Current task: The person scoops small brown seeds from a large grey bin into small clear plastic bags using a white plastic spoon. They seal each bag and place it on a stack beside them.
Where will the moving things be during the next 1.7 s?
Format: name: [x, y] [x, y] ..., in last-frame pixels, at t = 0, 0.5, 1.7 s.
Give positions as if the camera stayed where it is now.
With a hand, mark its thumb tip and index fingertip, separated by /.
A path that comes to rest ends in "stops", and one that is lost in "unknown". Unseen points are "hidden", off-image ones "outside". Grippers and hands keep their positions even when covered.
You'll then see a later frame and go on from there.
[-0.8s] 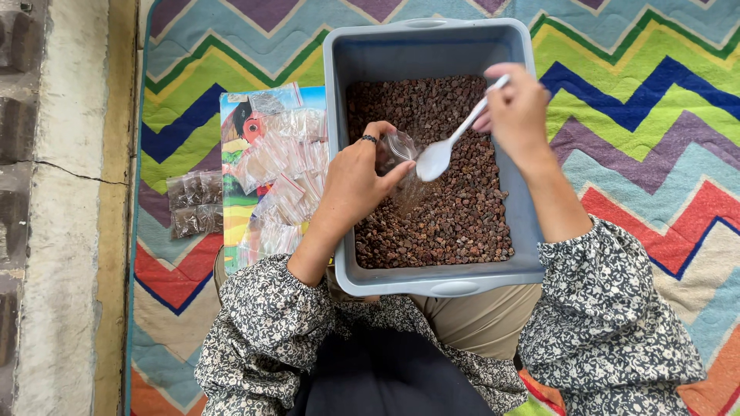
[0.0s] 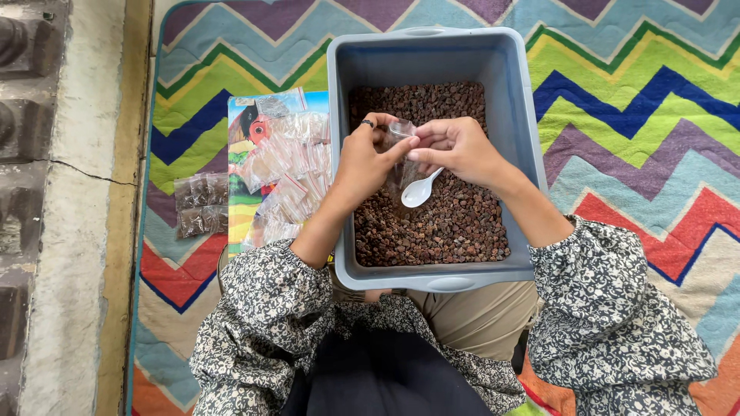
left hand: [415, 141]/[398, 125] [400, 136]/[401, 126] [415, 157]/[417, 145]
right hand: [410, 160]/[408, 142] [425, 132]/[417, 126] [422, 129]/[419, 132]

